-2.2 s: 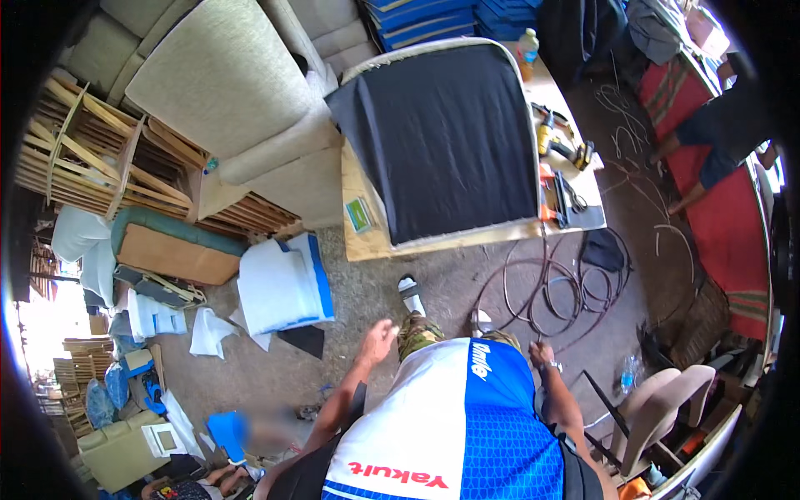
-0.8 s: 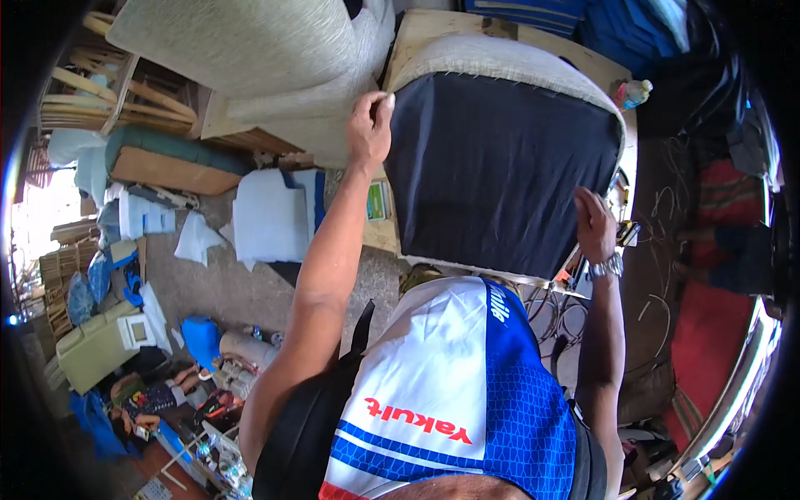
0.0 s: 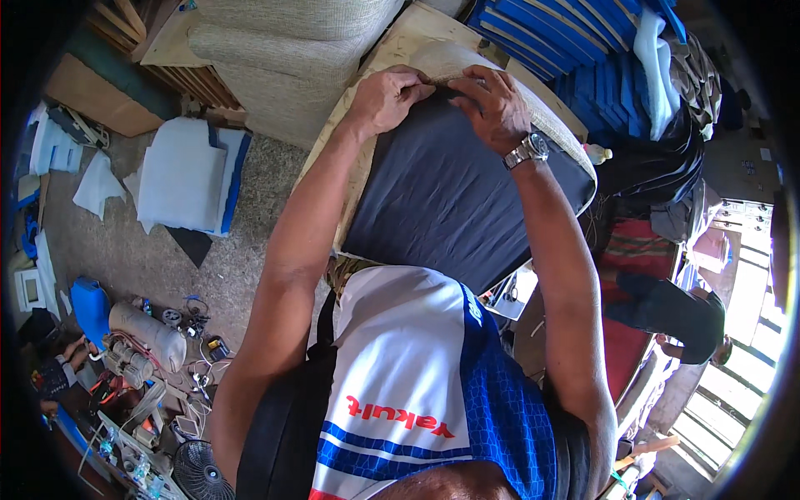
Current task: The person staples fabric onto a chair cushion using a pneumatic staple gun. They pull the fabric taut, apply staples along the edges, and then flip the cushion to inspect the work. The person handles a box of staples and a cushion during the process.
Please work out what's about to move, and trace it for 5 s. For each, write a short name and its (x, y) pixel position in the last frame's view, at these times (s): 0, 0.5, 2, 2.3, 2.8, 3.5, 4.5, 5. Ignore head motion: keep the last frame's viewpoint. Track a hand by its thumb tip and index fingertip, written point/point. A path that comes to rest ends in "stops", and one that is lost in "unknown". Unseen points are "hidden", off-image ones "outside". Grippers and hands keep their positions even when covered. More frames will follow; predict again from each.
black backing fabric: (438, 194) (445, 195) (456, 203) (453, 202) (447, 201) (459, 209) (453, 207) (449, 207)
left hand: (426, 91)/(424, 87) (426, 93)/(426, 88) (393, 163)/(386, 156) (436, 115)/(422, 102) (430, 108)/(422, 112) (432, 121)/(419, 113) (431, 102)/(425, 101) (430, 104)/(425, 92)
right hand: (457, 102)/(453, 84) (441, 94)/(445, 88) (445, 83)/(446, 76) (443, 88)/(446, 79) (438, 89)/(445, 80) (439, 91)/(444, 81) (460, 104)/(458, 88) (446, 94)/(444, 87)

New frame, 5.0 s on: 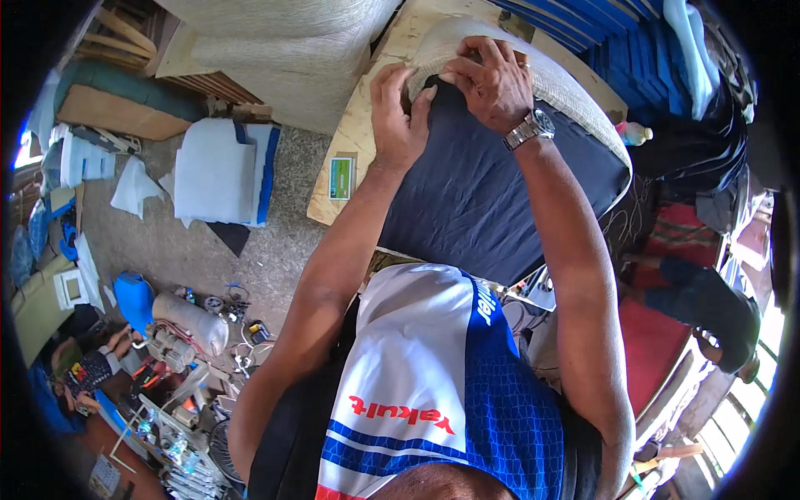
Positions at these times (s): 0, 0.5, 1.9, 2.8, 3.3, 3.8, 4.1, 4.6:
orange pneumatic staple gun: hidden hidden (517, 245) (558, 209) (522, 136) (508, 133) (486, 132) (459, 137)
black backing fabric: (475, 194) (476, 189) (486, 170) (482, 181) (475, 188) (473, 193) (473, 202) (497, 169)
reddish air hose: hidden hidden hidden (503, 309) (503, 276) (496, 274) (492, 273) (494, 297)
left hand: (433, 89)/(425, 77) (433, 83)/(427, 79) (375, 62)/(365, 59) (445, 82)/(435, 77) (446, 80)/(440, 54) (445, 77)/(441, 55) (441, 75)/(438, 57) (424, 73)/(428, 62)
right hand: (451, 77)/(449, 69) (448, 78)/(447, 61) (503, 250)/(510, 253) (544, 232)/(558, 209) (530, 177)/(537, 129) (517, 170)/(524, 132) (497, 172)/(506, 127) (475, 183)/(488, 140)

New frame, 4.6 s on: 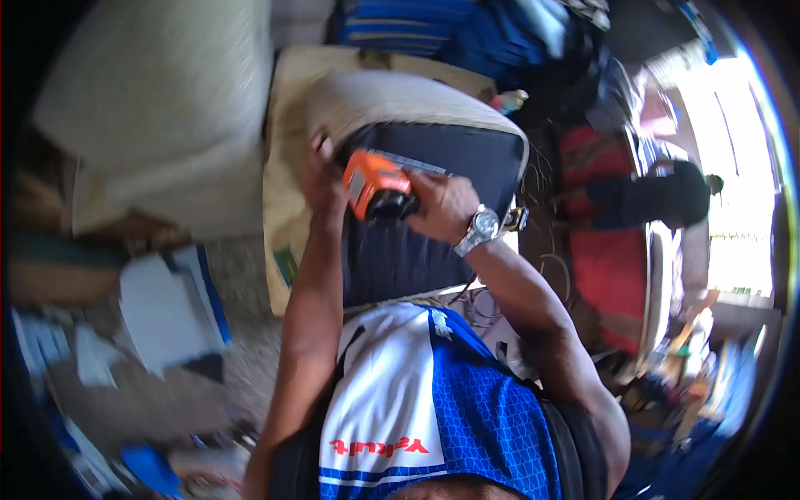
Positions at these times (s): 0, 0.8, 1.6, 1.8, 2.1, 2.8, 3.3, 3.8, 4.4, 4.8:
orange pneumatic staple gun: (379, 186) (468, 286) (499, 297) (484, 272) (476, 254) (491, 253) stops
green and white staple box: (285, 265) (279, 251) (297, 359) (336, 366) (439, 302) (496, 246) (491, 268) (502, 285) (503, 288) (494, 275)
reddish air hose: (469, 294) hidden (480, 326) (505, 304) (511, 300) (566, 271) stops
left hand: (324, 145)/(322, 132) (287, 258)/(258, 244) (293, 338)/(298, 347) (324, 348)/(326, 348) (416, 290)/(404, 283) (500, 257)/(484, 226) (505, 293)/(489, 258) (506, 308)/(487, 280) (501, 311)/(497, 279) (498, 298)/(485, 264)
right hand: (408, 217)/(402, 177) (461, 303)/(470, 294) (488, 317)/(497, 301) (474, 293)/(487, 276) (462, 276)/(474, 257) (517, 245)/(495, 227) (509, 275)/(495, 260) (505, 270)/(511, 281) (522, 275)/(521, 285) (527, 272)/(521, 281)

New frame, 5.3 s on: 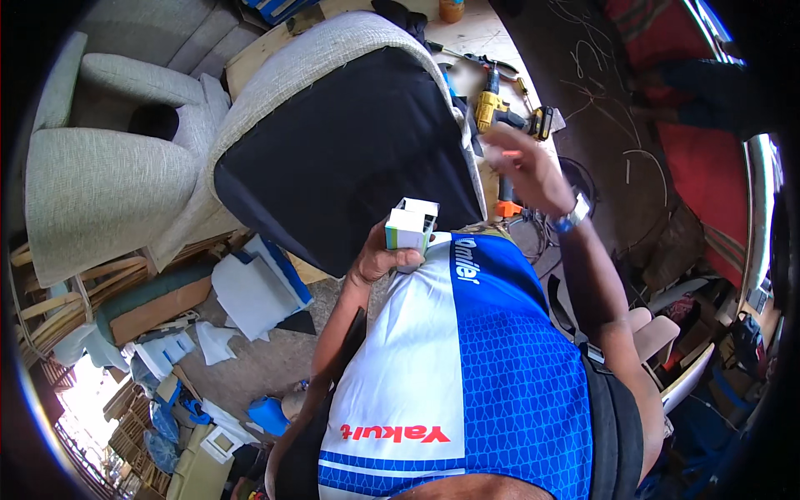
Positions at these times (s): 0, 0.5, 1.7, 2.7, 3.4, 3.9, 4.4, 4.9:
green and white staple box: (410, 226) (432, 236) (447, 213) (528, 61) (474, 33) stops
left hand: (417, 258)/(423, 219) (433, 277)/(434, 225) (455, 249)/(437, 198) (312, 40)/(299, 43) (313, 50)/(301, 51) (312, 50)/(299, 50) (321, 52)/(305, 49) (327, 47)/(308, 44)
right hand: (492, 156)/(484, 133) (450, 206)/(439, 194) (450, 232)/(464, 162) (522, 70)/(538, 67) (460, 45)/(483, 26) (496, 39)/(494, 35) (491, 41)/(493, 40) (503, 32)/(502, 34)

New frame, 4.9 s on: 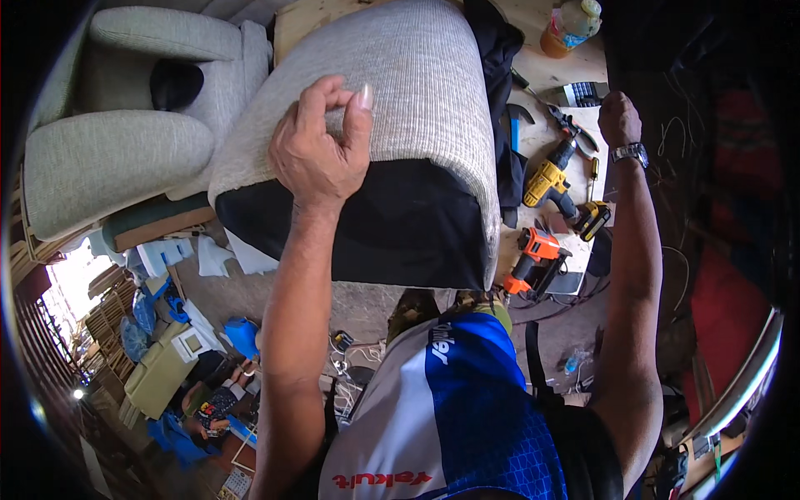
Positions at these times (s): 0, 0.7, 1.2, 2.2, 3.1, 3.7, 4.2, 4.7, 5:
orange pneumatic staple gun: (534, 259) (534, 259) (534, 259) (543, 329) (495, 334) (507, 421) (443, 438) (477, 433) (456, 455)
strip of metal staples: hidden (621, 113) (487, 290) (348, 279) (319, 321) (270, 397) (292, 467) hidden hidden
reddish air hose: (556, 304) (556, 304) (556, 304) (486, 361) (417, 337) (399, 372) (364, 383) (372, 371) (361, 366)
left hand: (366, 96)/(342, 80) (362, 87)/(341, 76) (482, 308)/(483, 284) (359, 283)/(358, 278) (459, 296)/(446, 258) (283, 399)/(267, 396) (283, 479)/(272, 460) (272, 399)/(279, 363) (313, 362)/(313, 327)
right hand: (607, 100)/(606, 101) (646, 125)/(646, 116) (509, 280)/(500, 273) (540, 316)/(548, 310) (496, 353)/(500, 322) (528, 443)/(504, 375) (482, 456)/(442, 406) (512, 457)/(482, 410) (510, 467)/(485, 407)

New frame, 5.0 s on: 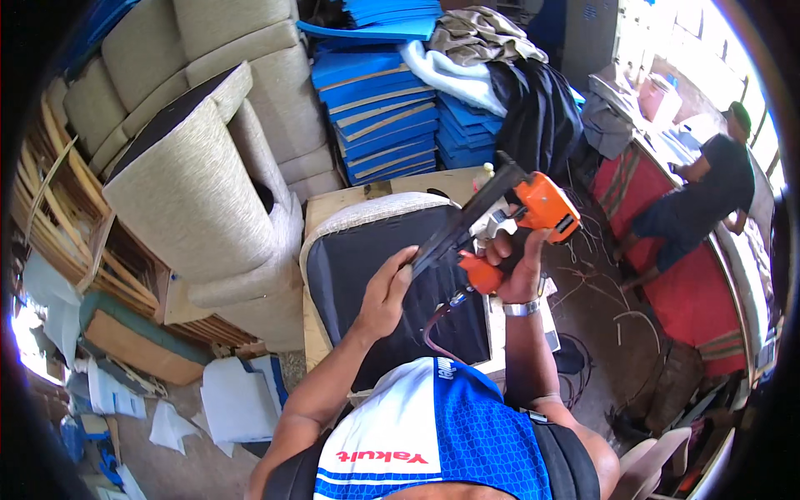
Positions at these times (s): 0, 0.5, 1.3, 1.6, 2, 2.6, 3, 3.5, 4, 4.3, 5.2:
orange pneumatic staple gun: (512, 222) (424, 216) (414, 229) (437, 237) (459, 233) (443, 230) (435, 231) (435, 236) (438, 232) (448, 237) (373, 226)
reddish air hose: (431, 335) (459, 336) (457, 347) (450, 354) (474, 354) (476, 358) (470, 354) (463, 352) (463, 352) (464, 354) (471, 344)
left hand: (414, 275)/(415, 252) (414, 235)/(406, 235) (405, 252)/(408, 261) (425, 259)/(428, 265) (439, 258)/(425, 262) (427, 256)/(417, 264) (422, 258)/(417, 266) (421, 261)/(417, 268) (422, 261)/(418, 268) (432, 261)/(432, 270) (379, 252)/(389, 252)
right hand: (546, 236)/(506, 214) (428, 244)/(431, 198) (459, 300)/(448, 326) (466, 326)/(434, 329) (457, 308)/(462, 308) (455, 306)/(462, 299) (467, 311)/(448, 312) (459, 316)/(440, 305) (458, 311)/(452, 310) (472, 321)/(459, 330) (437, 308)/(429, 300)

